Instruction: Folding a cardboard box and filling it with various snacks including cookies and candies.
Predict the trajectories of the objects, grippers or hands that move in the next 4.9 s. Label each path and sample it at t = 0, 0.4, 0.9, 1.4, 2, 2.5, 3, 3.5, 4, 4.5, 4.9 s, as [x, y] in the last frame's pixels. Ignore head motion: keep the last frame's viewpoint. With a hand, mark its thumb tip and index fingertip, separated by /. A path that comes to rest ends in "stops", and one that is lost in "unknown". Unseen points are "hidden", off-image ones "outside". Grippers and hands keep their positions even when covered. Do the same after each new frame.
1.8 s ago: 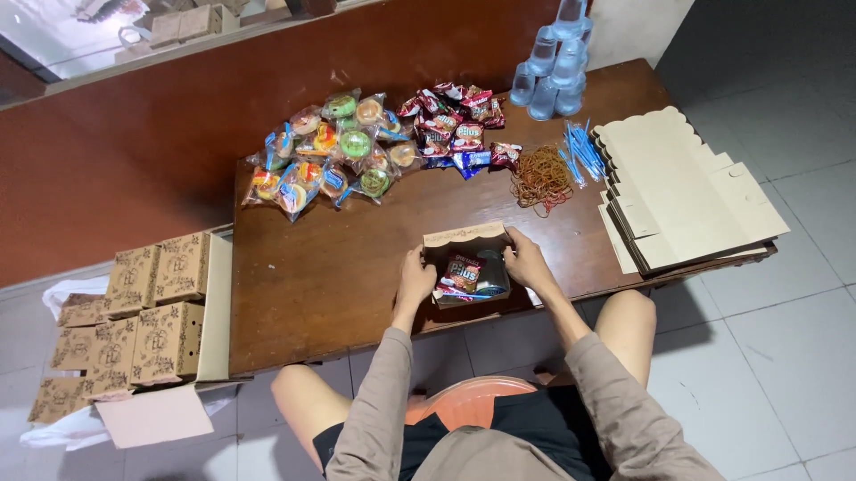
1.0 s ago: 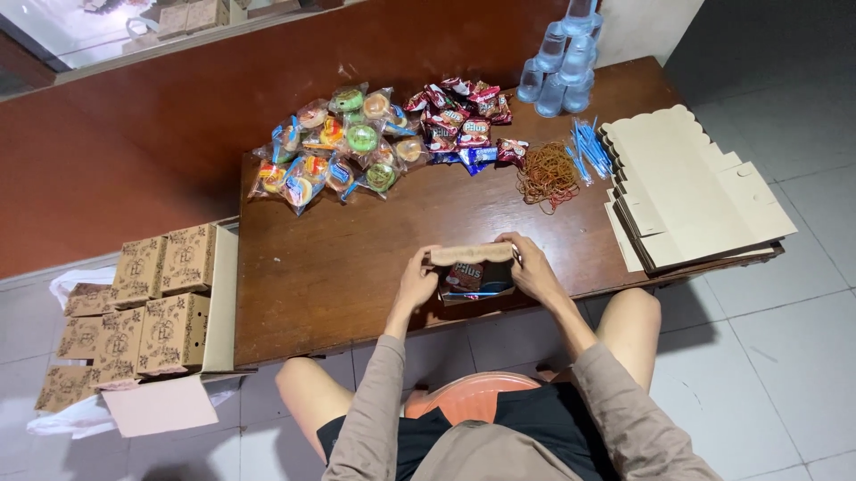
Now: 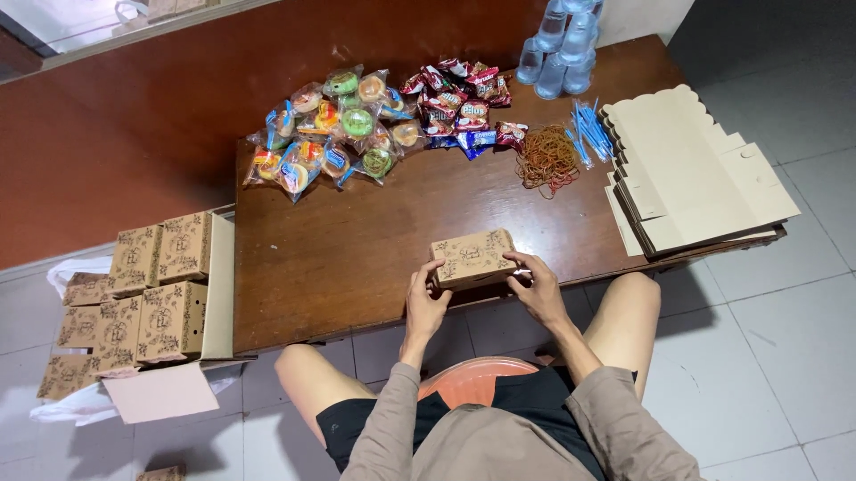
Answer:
thin dark rubber band: hidden hidden hidden hidden hidden hidden hidden [551, 184] [541, 202] [556, 210] [555, 209]
red rubber band: hidden hidden hidden hidden hidden hidden hidden [546, 188] [554, 197] [579, 199] [564, 190]
left hand: [451, 295]/[444, 261] [447, 295]/[444, 263] [460, 268]/[449, 259] [465, 266]/[451, 235] [444, 262]/[430, 242] [441, 262]/[432, 243] [421, 261]/[428, 285] [422, 262]/[428, 282] [428, 270]/[425, 283] stops
right hand: [507, 279]/[504, 252] [508, 279]/[504, 255] [480, 260]/[482, 244] [474, 266]/[483, 229] [482, 260]/[499, 227] [483, 257]/[499, 225] [537, 211]/[537, 202] [552, 185]/[551, 186] [550, 196]/[550, 196] [582, 196]/[578, 194] [566, 196]/[564, 197]

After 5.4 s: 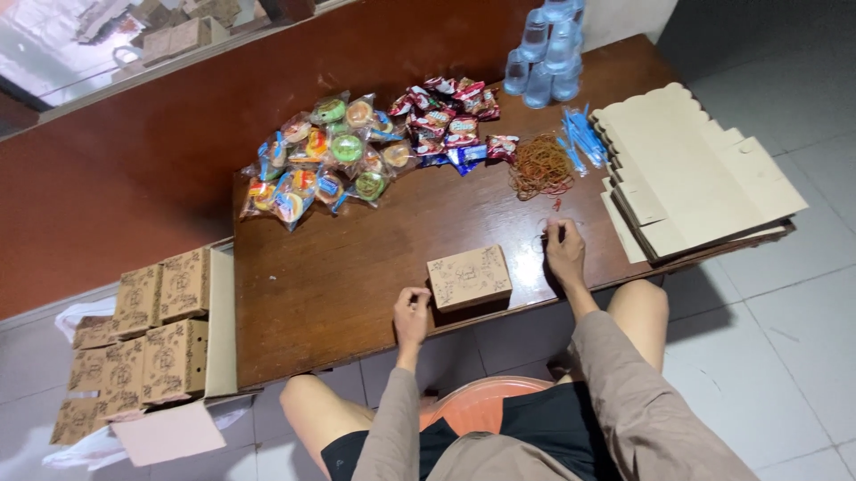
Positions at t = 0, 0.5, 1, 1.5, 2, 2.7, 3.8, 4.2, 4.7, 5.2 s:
thin dark rubber band: [546, 234] [545, 247] [499, 261] [509, 261] [511, 266] [505, 269] [502, 266] [479, 264] [473, 270] [462, 273]
left hand: [426, 291]/[428, 293] [417, 284]/[419, 283] [496, 270]/[491, 254] [510, 265]/[513, 250] [515, 254]/[500, 255] [499, 231]/[496, 217] [498, 242]/[489, 242] [481, 236]/[475, 241] [473, 240]/[465, 239] [454, 255]/[449, 255]
right hand: [552, 219]/[551, 226] [551, 245]/[560, 238] [501, 260]/[505, 247] [509, 259]/[511, 247] [511, 259]/[510, 276] [512, 298]/[511, 317] [481, 296]/[501, 304] [478, 287]/[507, 282] [481, 286]/[502, 280] [480, 278]/[500, 274]

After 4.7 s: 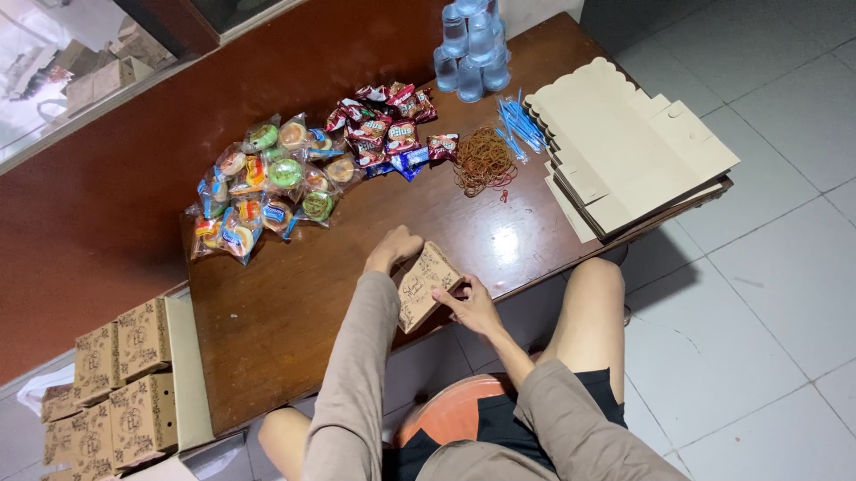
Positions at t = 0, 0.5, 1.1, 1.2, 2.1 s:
brown printed cardboard snack box: [425, 285] [422, 285] [413, 286] [412, 286] [406, 294]
left hand: [419, 247]/[414, 245] [406, 263]/[403, 263] [393, 238]/[403, 241] [394, 243]/[395, 233] [375, 287]/[396, 276]
right hand: [434, 291]/[458, 280] [432, 284]/[455, 275] [427, 288]/[453, 278] [425, 289]/[450, 278] [417, 289]/[448, 280]

